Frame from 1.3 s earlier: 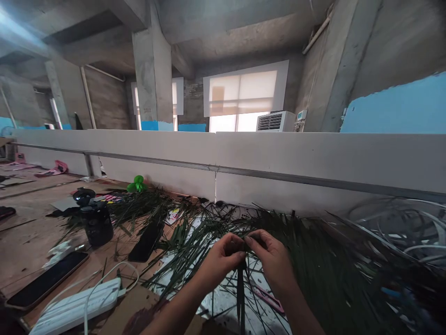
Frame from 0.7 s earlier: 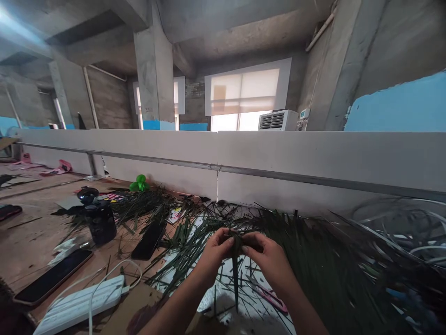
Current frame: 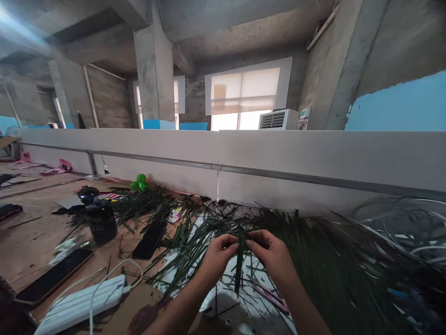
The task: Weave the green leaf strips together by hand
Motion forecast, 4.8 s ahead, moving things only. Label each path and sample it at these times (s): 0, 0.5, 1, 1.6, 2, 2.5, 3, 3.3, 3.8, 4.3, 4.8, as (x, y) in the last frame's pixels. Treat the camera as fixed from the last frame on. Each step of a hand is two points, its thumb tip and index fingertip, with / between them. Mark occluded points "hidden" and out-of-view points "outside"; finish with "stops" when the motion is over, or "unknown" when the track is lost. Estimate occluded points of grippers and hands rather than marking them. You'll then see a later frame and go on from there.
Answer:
woven green leaf piece: (242, 245) (242, 246) (231, 244) (224, 247) (226, 247) (227, 245) (231, 242) (225, 241) (242, 256) (245, 270) (227, 236)
left hand: (243, 244)/(242, 246) (245, 246)/(244, 249) (235, 237)/(230, 244) (225, 231)/(224, 238) (227, 231)/(226, 237) (226, 230)/(224, 236) (228, 233)/(226, 234) (220, 229)/(217, 231) (238, 252)/(244, 254) (246, 271)/(249, 273) (229, 238)/(229, 240)
right hand: (246, 239)/(247, 238) (246, 241)/(246, 237) (250, 237)/(249, 231) (231, 252)/(231, 256) (234, 252)/(232, 252) (235, 250)/(231, 250) (241, 246)/(236, 243) (245, 244)/(242, 246) (255, 262)/(249, 270) (256, 254)/(253, 259) (258, 236)/(258, 215)

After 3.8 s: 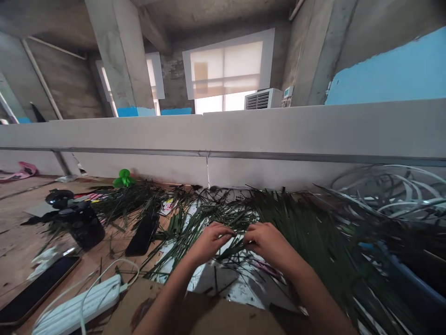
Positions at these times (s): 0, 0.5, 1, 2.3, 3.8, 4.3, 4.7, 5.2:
woven green leaf piece: (237, 238) (240, 251) (220, 222) (230, 238) (238, 253) stops
small pink thread snips: (268, 269) (268, 269) (268, 269) (268, 269) (245, 258) (248, 257) stops
left hand: (232, 236)/(238, 236) (241, 251)/(244, 253) (222, 223)/(223, 225) (229, 235)/(231, 235) (235, 247)/(239, 241) (234, 248)/(240, 243) (236, 247)/(240, 241) (236, 246)/(239, 236)
right hand: (249, 242)/(244, 250) (249, 235)/(247, 239) (250, 218)/(249, 198) (289, 295)/(279, 289) (247, 258)/(250, 267) stops

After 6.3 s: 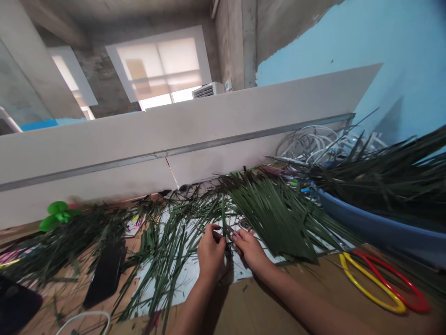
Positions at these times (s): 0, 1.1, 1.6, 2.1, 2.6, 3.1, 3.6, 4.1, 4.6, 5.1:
woven green leaf piece: (227, 243) (222, 247) (233, 242) (230, 242) (227, 241) (232, 245) (227, 244) (219, 244) stops
small pink thread snips: (234, 234) (256, 210) (242, 227) (244, 225) (246, 223) (243, 227) (241, 224) (233, 235) stops
left hand: (221, 238)/(220, 229) (219, 239)/(222, 241) (233, 236)/(232, 240) (229, 232)/(226, 237) (226, 234)/(222, 233) (235, 239)/(230, 237) (229, 238)/(227, 239) (218, 232)/(219, 237) stops
right hand: (232, 235)/(236, 242) (254, 208)/(256, 215) (232, 231)/(237, 233) (235, 229)/(241, 233) (240, 223)/(242, 228) (234, 232)/(238, 234) (234, 228)/(235, 233) (233, 239)/(236, 245) stops

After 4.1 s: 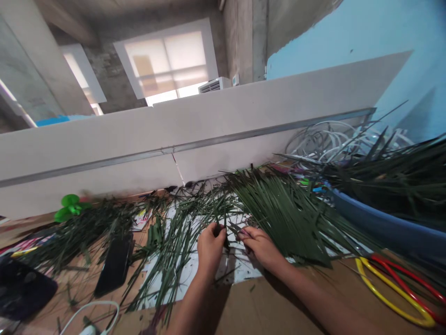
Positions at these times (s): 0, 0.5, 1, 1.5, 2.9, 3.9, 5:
small pink thread snips: (240, 233) (239, 234) (240, 234) (242, 232) (246, 228) (252, 220) (254, 218)
left hand: (224, 229)/(225, 234) (223, 230)/(225, 231) (222, 231)/(223, 234) (229, 235)/(232, 239) stops
right hand: (239, 237)/(243, 243) (240, 238)/(245, 244) (239, 240)/(244, 245) (240, 235)/(245, 242) (242, 233)/(244, 235) (248, 221)/(251, 222) (250, 218)/(253, 218)

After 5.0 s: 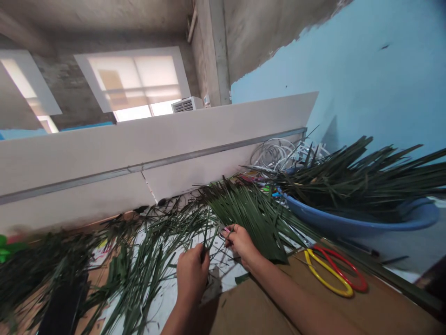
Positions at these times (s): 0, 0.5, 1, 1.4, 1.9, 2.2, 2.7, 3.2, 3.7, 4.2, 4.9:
woven green leaf piece: (205, 255) (204, 254) (208, 255) (208, 255) (208, 256) (208, 256) (208, 256) (202, 264) (208, 267) (201, 262) (200, 260)
small pink thread snips: (226, 231) (219, 237) (221, 236) (221, 236) (220, 238) (221, 236) (230, 223) (226, 239) (221, 260) stops
left hand: (205, 251)/(206, 260) (205, 251)/(208, 257) (204, 253)/(207, 260) (204, 254)/(207, 260) (204, 256)/(207, 260) (204, 256)/(207, 260) (204, 257)/(207, 261) (206, 246)/(206, 255) (209, 246)/(208, 253) (194, 239)/(194, 245) (193, 239)/(194, 245)
right hand: (222, 231)/(225, 231) (215, 242)/(216, 243) (217, 240)/(219, 240) (216, 241)/(219, 244) (214, 241)/(219, 246) (216, 239)/(222, 243) (225, 228)/(230, 232) (219, 238)/(218, 233) (212, 242)/(214, 243) (218, 235)/(220, 238) (220, 232)/(225, 234)

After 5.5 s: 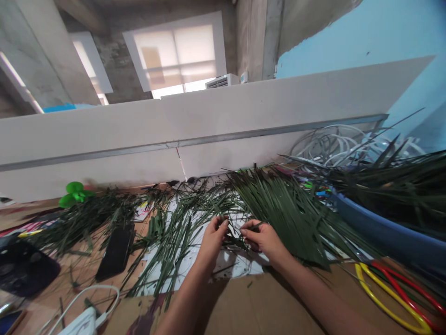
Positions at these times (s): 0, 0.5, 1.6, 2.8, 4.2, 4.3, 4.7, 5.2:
left hand: (230, 220)/(229, 219) (234, 225)/(230, 230) (237, 228)/(235, 231) (231, 238)/(234, 242) (226, 244)/(231, 236) (225, 243)/(231, 238) (227, 245)/(231, 243) (234, 240)/(233, 234)
right hand: (240, 231)/(244, 231) (241, 231)/(245, 229) (241, 230)/(243, 224) (235, 234)/(235, 234) (239, 240)/(234, 245) (238, 239)/(233, 245) (238, 236)/(236, 241) (238, 236)/(235, 242)

